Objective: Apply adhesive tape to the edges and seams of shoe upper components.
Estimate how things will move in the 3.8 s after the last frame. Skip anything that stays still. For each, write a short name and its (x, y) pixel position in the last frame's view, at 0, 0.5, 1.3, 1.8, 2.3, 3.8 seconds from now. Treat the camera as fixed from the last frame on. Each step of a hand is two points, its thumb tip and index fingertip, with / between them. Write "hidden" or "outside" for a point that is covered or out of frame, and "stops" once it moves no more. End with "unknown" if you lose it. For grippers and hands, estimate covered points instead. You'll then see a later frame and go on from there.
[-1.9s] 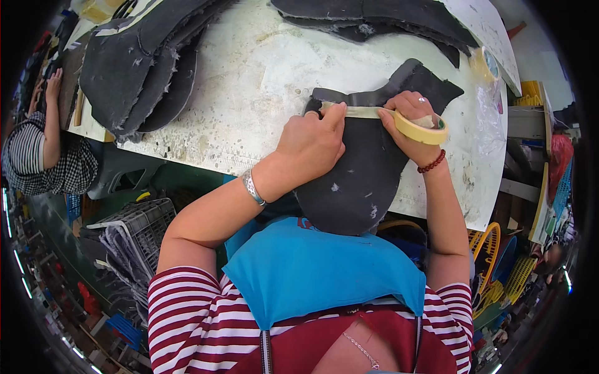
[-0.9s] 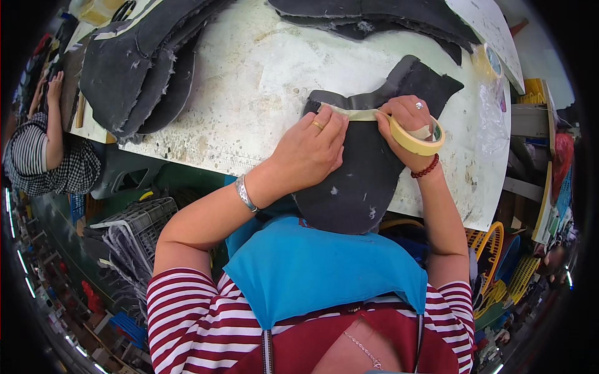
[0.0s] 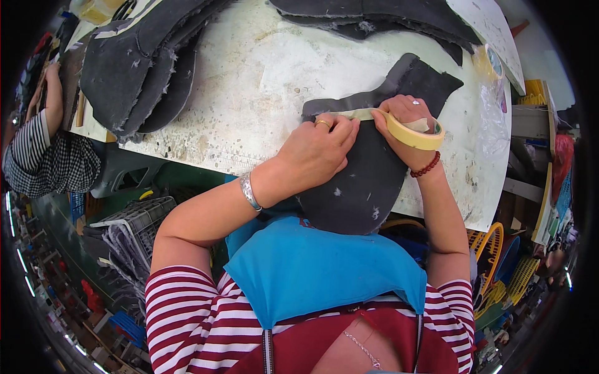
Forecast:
roll of yellow masking tape: (416, 131) (408, 119) (403, 132) (442, 138) (431, 124) (445, 139)
black shoe upper piece: (369, 157) (368, 156) (345, 143) (350, 139) (347, 139) (321, 117)
left hand: (336, 154)/(355, 123) (336, 156)/(353, 124) (336, 146)/(354, 117) (337, 145)/(351, 113) (339, 138)/(364, 111) (363, 145)/(382, 120)
right hand: (376, 112)/(385, 115) (374, 109)/(380, 105) (365, 116)/(368, 103) (404, 119)/(412, 115) (394, 114)/(405, 116) (413, 121)/(422, 123)

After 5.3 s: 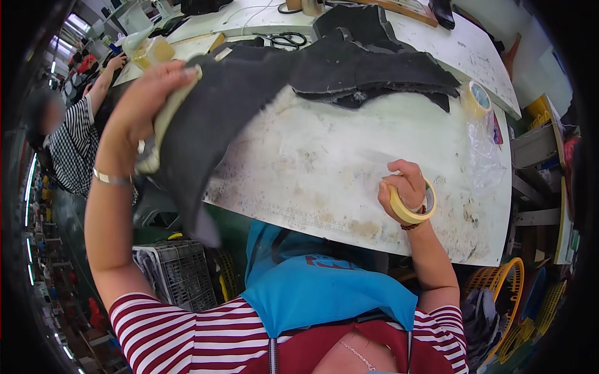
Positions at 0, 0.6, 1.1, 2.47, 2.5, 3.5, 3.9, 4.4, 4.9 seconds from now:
roll of yellow masking tape: (413, 201) (418, 190) (440, 209) (391, 223) (390, 223) (396, 220) (395, 211) (391, 198) (399, 205)
black shoe upper piece: (213, 112) (195, 102) stops
black shoe upper piece: (365, 67) (369, 62) (358, 193) (353, 217) (353, 217) (352, 217) (350, 216) (353, 218) (357, 216)
left hand: (196, 72)/(204, 78) (324, 82)/(338, 70) (330, 231)/(350, 216) (362, 171)/(355, 170) (361, 170)/(355, 169) (345, 175)/(346, 170) (340, 176)/(341, 168) (345, 196)/(362, 184) (346, 206)/(361, 187)
right hand: (382, 184)/(386, 184) (390, 172)/(394, 172) (419, 189)/(419, 181) (373, 193)/(373, 189) (371, 193)/(372, 190) (367, 194)/(377, 196) (369, 185)/(377, 190) (367, 180)/(372, 183) (373, 188)/(378, 175)

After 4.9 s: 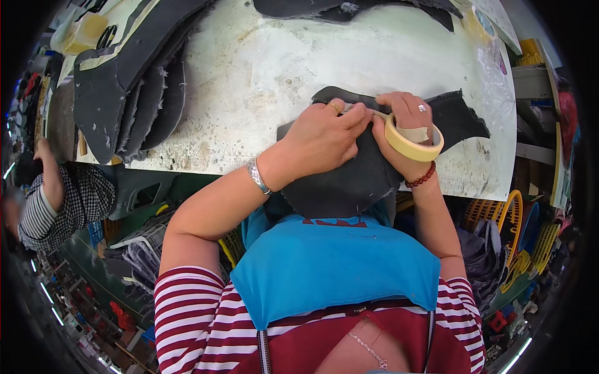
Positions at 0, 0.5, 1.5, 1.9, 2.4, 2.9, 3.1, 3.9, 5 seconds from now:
roll of yellow masking tape: (414, 137) (451, 128) (431, 149) (447, 151) (450, 148) (437, 153) (440, 154) (467, 154) (435, 169)
black shoe upper piece: (367, 154) (374, 145) (335, 124) (333, 127) (331, 129) (329, 124) (332, 128) (335, 131) (315, 174)
left hand: (348, 141)/(365, 116) (346, 140)/(363, 110) (365, 158)/(385, 130) (363, 161)/(383, 132) (364, 159)/(382, 131) (379, 146)/(392, 122) (387, 165)/(398, 136) (385, 168)/(394, 138) (390, 138)/(384, 143)
right hand: (379, 117)/(384, 101) (411, 112)/(420, 101) (396, 126)/(405, 131) (411, 131)/(419, 122) (411, 128)/(422, 127) (409, 127)/(416, 130) (408, 132)/(419, 106) (433, 134)/(441, 138) (402, 140)/(404, 142)

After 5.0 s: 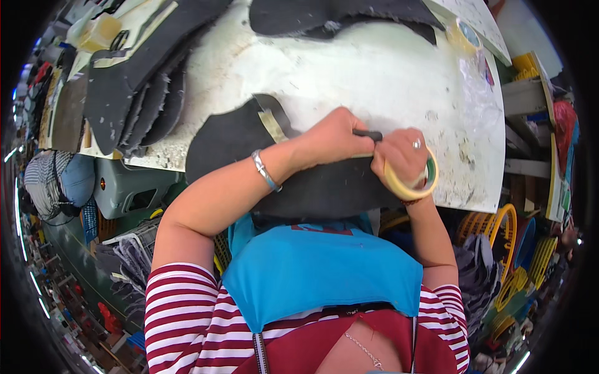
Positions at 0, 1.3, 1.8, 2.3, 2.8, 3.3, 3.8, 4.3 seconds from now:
roll of yellow masking tape: (412, 176) (409, 138) (422, 161) (393, 159) (375, 136) (366, 132) (371, 131) (406, 146)
black shoe upper piece: (295, 178) (133, 57) stops
black shoe upper piece: (328, 11) outside (344, 129) (345, 130) (335, 143) (332, 141) (336, 150) (344, 152)
left hand: (368, 147)/(363, 152) (301, 5)/outside (331, 187)/(347, 157) (341, 144)/(337, 152) (320, 95)/(312, 99) (321, 87)/(310, 83) (320, 128)/(336, 106) (318, 132)/(325, 111)
right hand: (379, 149)/(380, 150) (377, 115)/(381, 114) (396, 142)/(395, 130) (337, 156)/(360, 125) (341, 111)/(346, 103) (338, 109)/(343, 109) (341, 114)/(342, 96) (372, 124)/(379, 125)

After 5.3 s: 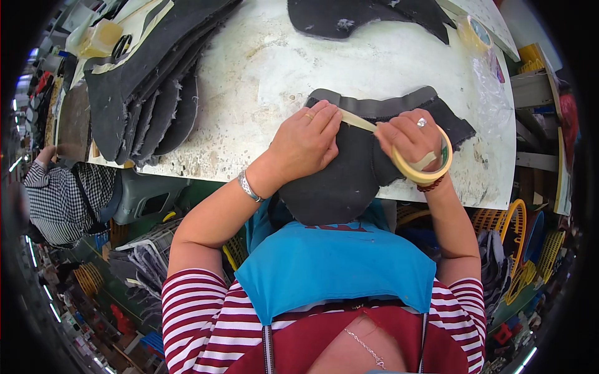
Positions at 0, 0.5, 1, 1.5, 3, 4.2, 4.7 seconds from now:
roll of yellow masking tape: (422, 153) (422, 147) (421, 140) (413, 140) (423, 153) (455, 156) (445, 168)
black shoe upper piece: (360, 152) (360, 152) (362, 151) (365, 151) (322, 131) (321, 137) (325, 133)
left hand: (328, 137)/(342, 114) (331, 144)/(346, 119) (332, 145)/(352, 120) (361, 158)/(371, 127) (376, 154)/(383, 134) (370, 159)/(384, 135) (397, 140)/(397, 125)
right hand: (379, 134)/(381, 131) (385, 126)/(389, 126) (382, 123)/(389, 125) (380, 123)/(387, 114) (395, 130)/(394, 111) (426, 138)/(434, 140) (424, 146)/(428, 144)

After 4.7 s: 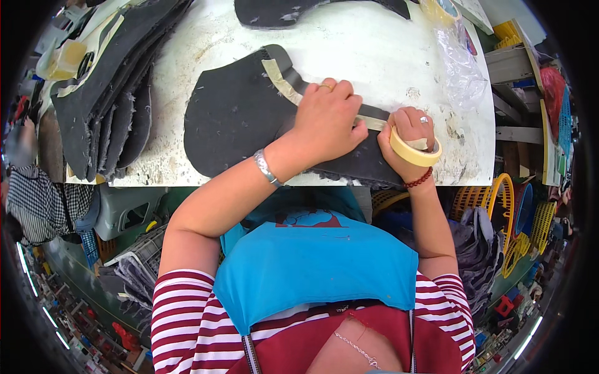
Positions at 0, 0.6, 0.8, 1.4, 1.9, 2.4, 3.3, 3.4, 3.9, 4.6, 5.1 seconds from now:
roll of yellow masking tape: (416, 147) (400, 146) (388, 152) (388, 128) (388, 123) (387, 123) (374, 140) (381, 131) (352, 118) (350, 122) (345, 121)
black shoe upper piece: (285, 123) (277, 165) (272, 171) (104, 88) (97, 90) stops
black shoe upper piece: (290, 7) (290, 7) (290, 7) (290, 7) (290, 7) outside (314, 117) (314, 117) (309, 136) stops
left hand: (358, 122)/(356, 106) (357, 128)/(344, 134) (340, 128)/(330, 136) (89, 23)/(98, 20) outside outside (322, 132)/(319, 142) (317, 129)/(314, 139) (287, 85)/(276, 93) (294, 84)/(284, 88) (288, 81)/(288, 67)
right hand: (390, 125)/(393, 123) (363, 132)/(370, 130) (348, 132)/(353, 134) (348, 113)/(352, 110) (349, 108)/(354, 105) (348, 111)/(354, 109) (316, 155)/(333, 113) (323, 144)/(339, 104) (312, 97)/(310, 83) (315, 101)/(311, 96) (311, 106)/(312, 100)

